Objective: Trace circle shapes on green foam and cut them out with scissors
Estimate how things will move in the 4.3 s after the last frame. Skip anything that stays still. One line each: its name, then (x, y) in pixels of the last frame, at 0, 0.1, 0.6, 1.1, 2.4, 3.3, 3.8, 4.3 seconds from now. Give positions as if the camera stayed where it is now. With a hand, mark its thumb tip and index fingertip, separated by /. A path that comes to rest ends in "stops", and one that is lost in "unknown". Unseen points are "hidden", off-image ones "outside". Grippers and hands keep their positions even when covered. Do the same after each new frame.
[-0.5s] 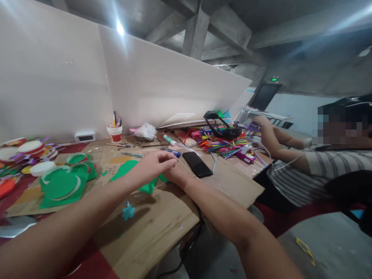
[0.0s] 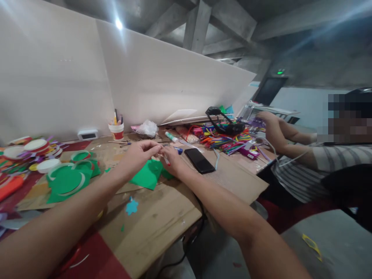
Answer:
red and clear pen: (165, 158) (165, 159) (162, 165) (160, 165) (161, 166) (163, 165) (173, 155) (175, 159)
left hand: (162, 147)/(163, 151) (155, 147)/(155, 151) (147, 155)/(147, 157) (145, 159)/(146, 162) (137, 144)/(140, 145) (134, 156)/(137, 157) (135, 170)/(137, 168) (132, 163)/(133, 161)
right hand: (161, 156)/(156, 152) (160, 156)/(156, 153) (155, 165)/(151, 159) (153, 165)/(150, 160) (154, 165)/(151, 161) (154, 162)/(150, 159) (161, 151)/(158, 150) (164, 164)/(162, 158)

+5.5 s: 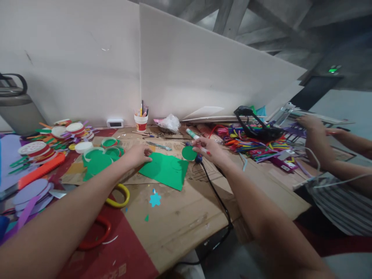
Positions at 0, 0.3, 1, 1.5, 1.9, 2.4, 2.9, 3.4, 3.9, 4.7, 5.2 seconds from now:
green foam circle: (189, 153) (177, 143) (161, 149) (165, 158) stops
red and clear pen: (203, 150) (193, 140) (189, 144) (183, 154) (180, 159) (176, 158) (178, 156) (183, 152) (180, 155) (181, 152) (181, 151)
left hand: (151, 160)/(153, 155) (157, 147)/(156, 149) (156, 147)/(154, 148) (157, 155)/(158, 152) (152, 156)/(154, 155) (151, 157)/(154, 155) (152, 157)/(154, 155) (152, 156)/(155, 155) (151, 157)/(154, 155) (150, 155)/(153, 155) (153, 158)/(154, 155)
right hand: (192, 149)/(193, 147) (181, 139)/(183, 138) (184, 140)/(182, 140) (175, 151)/(172, 149) (169, 157)/(166, 152) (169, 154)/(166, 151) (170, 156)/(166, 156) (172, 152)/(169, 151) (170, 155)/(166, 156) (172, 151)/(168, 152) (173, 150)/(169, 151)

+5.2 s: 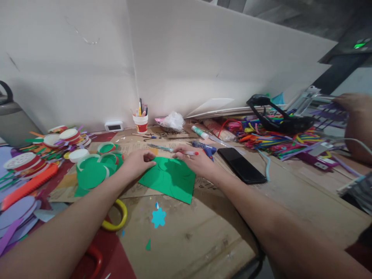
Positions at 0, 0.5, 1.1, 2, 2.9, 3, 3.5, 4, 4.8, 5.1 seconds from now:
green foam sheet: (170, 178) (168, 179) (168, 179) (170, 180) (172, 182) (172, 181) (170, 177) (171, 175) (168, 170) (165, 165)
green foam circle: (166, 164) (166, 164) (166, 164) (166, 164) (166, 164) (166, 164) (169, 161) (198, 181) stops
red and clear pen: (187, 153) (180, 170) (178, 173) (182, 164) (179, 167) (179, 168) (177, 162) (187, 158) (182, 167) (196, 146)
left hand: (155, 162)/(156, 159) (154, 162)/(156, 158) (155, 162)/(157, 156) (158, 163)/(158, 157) (160, 167)/(159, 157) (159, 167)/(158, 156) (168, 156)/(165, 153) (168, 156)/(168, 155) (166, 156)/(166, 152) (161, 153)/(159, 150)
right hand: (177, 153)/(173, 154) (173, 165)/(170, 160) (172, 169)/(169, 162) (173, 163)/(170, 157) (175, 169)/(170, 158) (174, 169)/(169, 157) (174, 165)/(170, 149) (177, 153)/(177, 148) (174, 158)/(173, 154) (185, 144)/(184, 146)

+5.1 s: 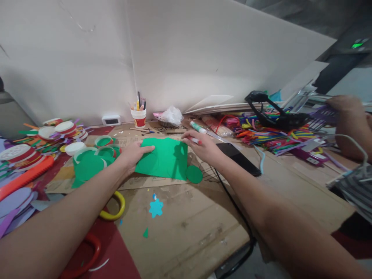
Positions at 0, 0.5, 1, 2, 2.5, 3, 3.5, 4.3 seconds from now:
green foam sheet: (163, 158) (158, 153) (160, 150) stops
green foam circle: (194, 174) (195, 174) (195, 172) (188, 141) (188, 140) (186, 140) (191, 137) (190, 156)
red and clear pen: (194, 140) (203, 159) (203, 165) (204, 137) (204, 138) (204, 138) (207, 136) (203, 140)
left hand: (159, 147)/(157, 144) (154, 144)/(149, 140) (151, 145)/(147, 139) (148, 143)/(148, 137) (149, 140)/(148, 135) (153, 139)/(151, 136) stops
right hand: (183, 138)/(181, 140) (196, 171)/(189, 162) (195, 165)/(191, 162) (190, 138)/(194, 136) (190, 137)/(195, 135) (189, 137)/(194, 136) (193, 135)/(197, 133) (189, 136)/(189, 139)

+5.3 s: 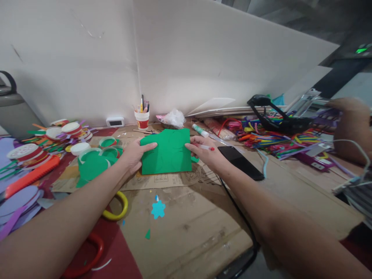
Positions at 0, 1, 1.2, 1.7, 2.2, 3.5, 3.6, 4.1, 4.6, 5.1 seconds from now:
green foam sheet: (167, 152) (159, 143) (156, 142) (156, 133) (155, 118) outside outside hidden (142, 122) (123, 124)
red and clear pen: (204, 147) (199, 150) (195, 159) (180, 187) hidden (171, 188) stops
scissors with red and yellow handles: (97, 225) (97, 225) (97, 225) (97, 225) (97, 225) hidden hidden (115, 184) (188, 140) (180, 150)
left hand: (159, 143)/(157, 137) (148, 137)/(146, 132) (144, 136)/(143, 131) (146, 135)/(143, 128) (143, 130)/(136, 107) (10, 37)/outside (1, 30)/outside unknown
right hand: (185, 144)/(189, 147) (187, 144)/(187, 143) (181, 153)/(179, 153) (176, 176)/(166, 178) (143, 189)/(136, 190) unknown

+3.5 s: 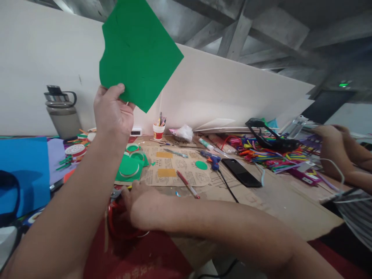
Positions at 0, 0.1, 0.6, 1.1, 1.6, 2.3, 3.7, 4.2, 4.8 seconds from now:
green foam sheet: (137, 54) (140, 57) (178, 56) (172, 133) (155, 133) (158, 139) (161, 141) (163, 141) (167, 143)
scissors with red and yellow handles: hidden hidden (151, 176) (204, 148) (198, 155) (192, 163) stops
left hand: (129, 87)/(115, 71) (127, 85)/(116, 72) (134, 73)/(137, 57) (160, 122)/(159, 116) (147, 121)/(147, 115) (153, 125)/(153, 121) (155, 127)/(156, 122) (156, 127)/(158, 122) (159, 128)/(161, 124)

